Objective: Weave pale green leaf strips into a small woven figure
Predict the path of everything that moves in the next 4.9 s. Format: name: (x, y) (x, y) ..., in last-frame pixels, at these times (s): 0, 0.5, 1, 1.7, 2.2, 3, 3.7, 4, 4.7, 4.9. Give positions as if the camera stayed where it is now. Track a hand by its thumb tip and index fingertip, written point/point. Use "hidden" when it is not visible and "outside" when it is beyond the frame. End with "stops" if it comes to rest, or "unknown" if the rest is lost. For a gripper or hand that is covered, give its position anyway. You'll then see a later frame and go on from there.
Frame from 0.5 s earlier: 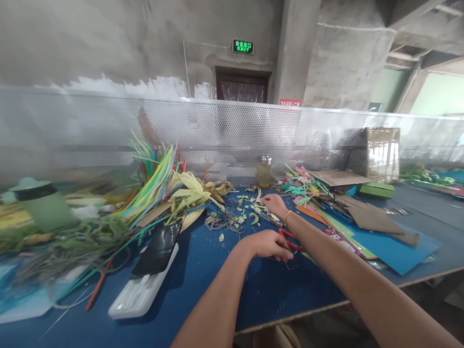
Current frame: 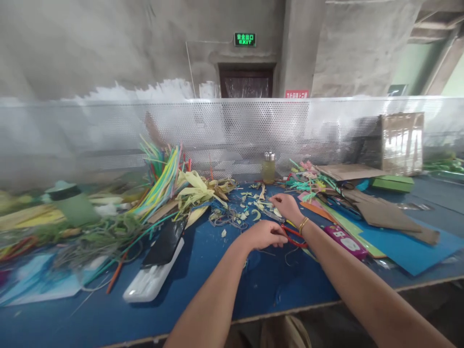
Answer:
scissors with red and yellow handles: (287, 228) (287, 228) (287, 228) (287, 228) (288, 228) (302, 192) (311, 184) (311, 185) (308, 186) (307, 187)
small husk clippings: (248, 206) (248, 206) (248, 206) (248, 206) (248, 206) (262, 204) (235, 199) stops
thin piece of twine: (266, 252) (253, 246) (247, 232) (229, 217) hidden hidden hidden hidden hidden hidden
narrow green leaf offcut: (310, 254) (310, 254) (310, 254) (310, 254) (310, 254) (310, 254) (310, 254) (310, 254) (277, 213) (276, 212)
left hand: (290, 244)/(288, 244) (253, 229)/(250, 221) (237, 209)/(238, 209) (248, 200)/(246, 200) (259, 229)/(260, 228) (269, 210)/(271, 204) (245, 201)/(248, 198) (261, 202)/(262, 197) (275, 208)/(272, 207) (268, 204)/(267, 206)
right hand: (271, 199)/(270, 203) (278, 190)/(277, 195) (284, 184)/(283, 189) (287, 182)/(284, 187) (279, 222)/(277, 217) (306, 175)/(301, 179) (323, 169)/(314, 171) (321, 170)/(312, 172) (317, 172)/(309, 173) (316, 172)/(308, 174)

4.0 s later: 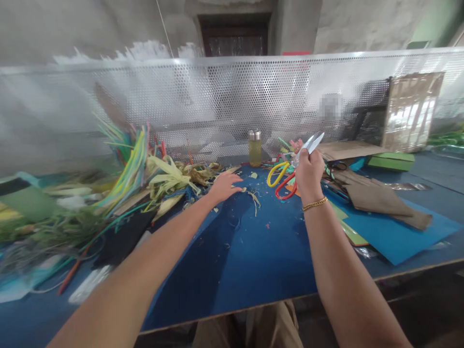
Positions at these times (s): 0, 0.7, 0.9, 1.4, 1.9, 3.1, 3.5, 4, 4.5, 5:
scissors with red and yellow handles: (291, 169) (289, 171) (289, 172) (286, 172) (286, 170) (284, 174) (275, 190) (263, 215) stops
bunch of pale green corn husks: (170, 178) (170, 178) (170, 178) (170, 178) (170, 178) (170, 178) (170, 178) (170, 178) (173, 172) (164, 152)
small husk clippings: (205, 188) (205, 188) (205, 188) (217, 180) (216, 178) (208, 180) (210, 189) stops
left hand: (241, 189)/(243, 182) (257, 194)/(255, 193) (250, 190)/(249, 192) (248, 181)/(250, 176) (235, 179)/(227, 170) (235, 177)/(235, 169) (250, 185)/(251, 186) (200, 187)/(203, 185) (184, 173)/(180, 177) (156, 151)/(158, 148)
right hand: (305, 151)/(296, 153) (301, 153)/(292, 155) (301, 153)/(292, 156) (298, 154)/(290, 157) (295, 153)/(288, 157) (292, 155)/(285, 158) (275, 170)/(271, 175) (260, 193)/(263, 197) (259, 182)/(261, 187) (253, 182)/(255, 187)

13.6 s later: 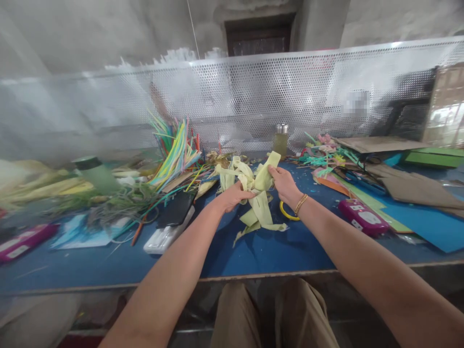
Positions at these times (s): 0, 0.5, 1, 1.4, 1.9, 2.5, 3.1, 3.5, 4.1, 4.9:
bunch of pale green corn husks: (249, 189) (238, 178) (238, 181) (236, 178) (231, 179) stops
left hand: (260, 196)/(260, 183) (249, 179)/(248, 180) (257, 186)/(253, 180) (258, 189)/(257, 182) (243, 174)/(241, 171) (239, 173)/(234, 171) (239, 173)/(235, 171) (243, 173)/(239, 170) (241, 174)/(238, 177) (239, 171)/(235, 177)
right hand: (267, 165)/(267, 174) (264, 176)/(266, 172) (257, 177)/(259, 188) (259, 173)/(261, 184) (262, 170)/(260, 178) (275, 164)/(278, 167) (277, 167)/(283, 166) (257, 177)/(260, 178) (264, 178)/(263, 173) (252, 186)/(250, 187)

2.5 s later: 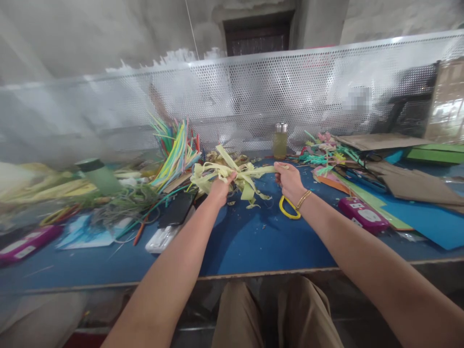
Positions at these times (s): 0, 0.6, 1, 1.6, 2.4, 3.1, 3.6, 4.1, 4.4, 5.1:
left hand: (238, 173)/(233, 171) (238, 173)/(234, 171) (242, 173)/(238, 170) (240, 174)/(237, 176) (238, 171)/(235, 176) (241, 172)/(236, 175) (229, 168)/(228, 169) (236, 171)/(235, 173) (237, 171)/(236, 173) (250, 178)/(246, 175)
right hand: (274, 163)/(277, 166) (276, 166)/(282, 165) (256, 176)/(259, 178) (263, 178)/(262, 172) (251, 186)/(249, 187) (246, 186)/(245, 187) (247, 176)/(246, 179) (251, 178)/(256, 176) (254, 178)/(259, 171) (251, 179)/(255, 173)

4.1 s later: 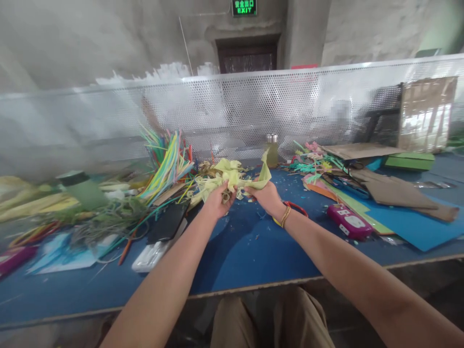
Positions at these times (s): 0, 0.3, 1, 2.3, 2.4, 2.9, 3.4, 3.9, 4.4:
bunch of pale green corn husks: (225, 180) (225, 179) (226, 183) (228, 187) (228, 188) (220, 181) (182, 151) (201, 171) (198, 174)
single pale green husk leaf: (261, 176) (257, 178) (255, 182) (254, 184) (256, 183) (272, 175) stops
small husk clippings: hidden hidden hidden hidden hidden (243, 185) (243, 185) (243, 185) (229, 184)
left hand: (229, 181)/(228, 183) (230, 182)/(229, 184) (242, 188)/(239, 185) (242, 187)/(240, 188) (239, 186)/(237, 187) (233, 190)/(227, 185) (209, 162)/(202, 157) (224, 174)/(220, 170) (220, 190)/(222, 188)
right hand: (243, 188)/(249, 186) (247, 189)/(251, 181) (243, 190)/(248, 184) (238, 192)/(242, 193) (240, 188)/(244, 189) (257, 176)/(261, 177) (258, 178)/(260, 180) (257, 181)/(259, 180) (260, 179)/(262, 179)

